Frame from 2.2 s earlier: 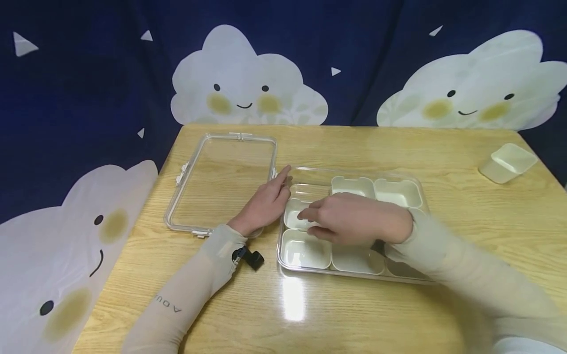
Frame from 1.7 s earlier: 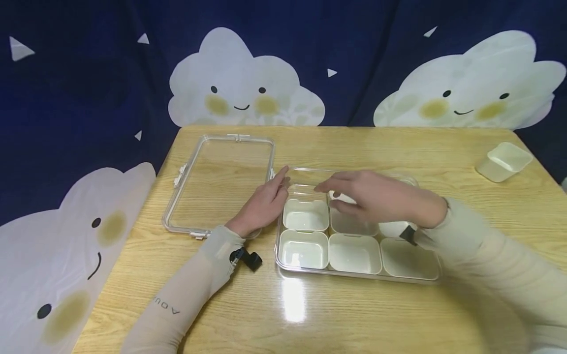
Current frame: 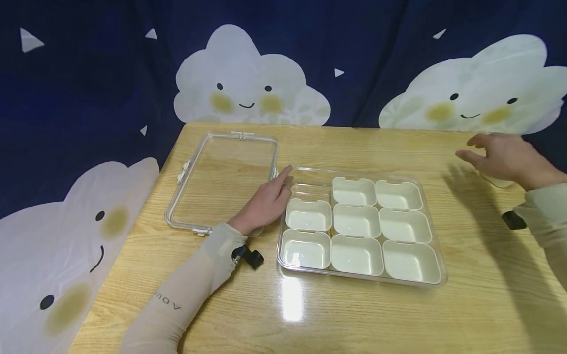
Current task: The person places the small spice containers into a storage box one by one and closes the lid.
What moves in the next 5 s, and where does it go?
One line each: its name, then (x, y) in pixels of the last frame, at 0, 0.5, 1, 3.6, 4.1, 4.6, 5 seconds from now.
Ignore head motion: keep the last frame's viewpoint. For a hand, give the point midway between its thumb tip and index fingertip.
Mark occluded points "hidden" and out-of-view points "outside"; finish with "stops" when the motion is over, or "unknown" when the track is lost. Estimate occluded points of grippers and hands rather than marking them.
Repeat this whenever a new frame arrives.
small white spice container: (501, 179) (497, 168) (498, 170) (480, 176) (468, 183) (463, 177) (459, 173)
right hand: (468, 147) (498, 153) (503, 160) (491, 172) (466, 176) unknown

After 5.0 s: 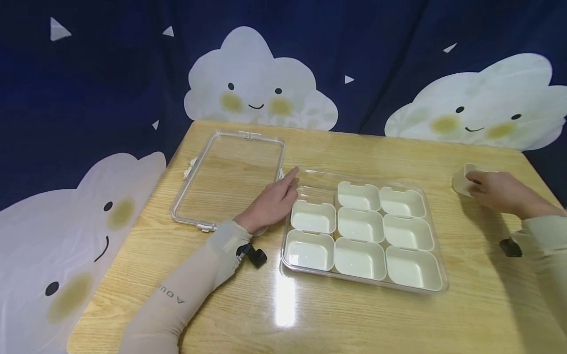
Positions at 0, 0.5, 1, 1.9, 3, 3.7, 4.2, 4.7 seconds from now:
small white spice container: (469, 181) (456, 171) (439, 165) (381, 154) (331, 171) (317, 179) (315, 184) (314, 186)
right hand: (472, 188) (456, 180) (436, 171) (377, 165) (330, 181) (317, 192) (317, 199) (319, 203)

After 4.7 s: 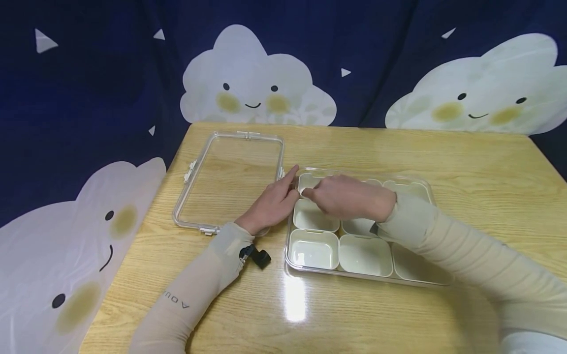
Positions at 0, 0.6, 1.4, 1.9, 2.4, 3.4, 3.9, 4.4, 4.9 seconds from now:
left hand: (300, 176) (300, 176) (300, 176) (300, 177) (300, 177) (300, 177) (300, 178) (301, 178) (292, 167)
right hand: (321, 201) (315, 202) (342, 188) (380, 177) (407, 176) (414, 179) (416, 181) stops

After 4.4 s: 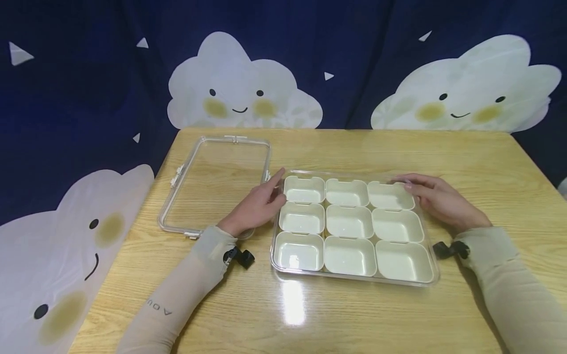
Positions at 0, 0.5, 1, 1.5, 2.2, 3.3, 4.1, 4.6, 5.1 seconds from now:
clear lid with white latches: (218, 186) (218, 186) (218, 186) (218, 186) (218, 186) (219, 187) (223, 183) (227, 179) (231, 174)
left hand: (287, 181) (277, 170) (234, 157) (194, 154) (176, 175) (176, 201) (183, 196) (187, 192) (191, 180)

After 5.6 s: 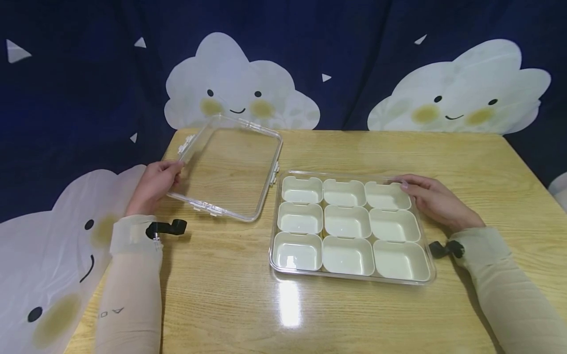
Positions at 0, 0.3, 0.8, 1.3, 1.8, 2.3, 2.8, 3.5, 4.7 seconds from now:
clear lid with white latches: (229, 167) (231, 161) (238, 145) (246, 129) (254, 116) (258, 114) (287, 120) (341, 171) (353, 183)
left hand: (187, 164) (190, 155) (198, 139) (212, 134) (214, 135) (219, 136) (241, 152) (311, 214) (289, 187)
right hand: (398, 183) (398, 183) (398, 183) (398, 183) (403, 179) (402, 166) (366, 117) (384, 122) (407, 162)

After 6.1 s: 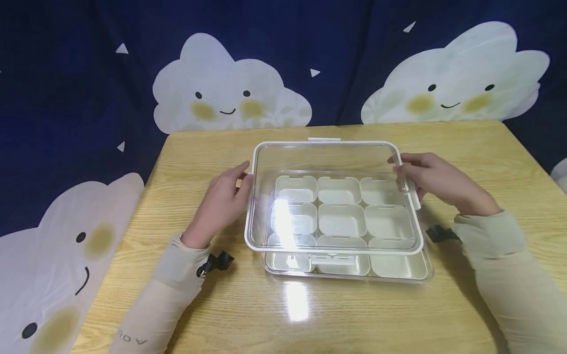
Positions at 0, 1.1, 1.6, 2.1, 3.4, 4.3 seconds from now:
clear lid with white latches: (330, 195) (341, 218) stops
left hand: (255, 168) (265, 196) (268, 198) (270, 198) (274, 195) (273, 184)
right hand: (393, 166) (396, 173) (400, 173) (400, 174) (399, 174) (403, 180)

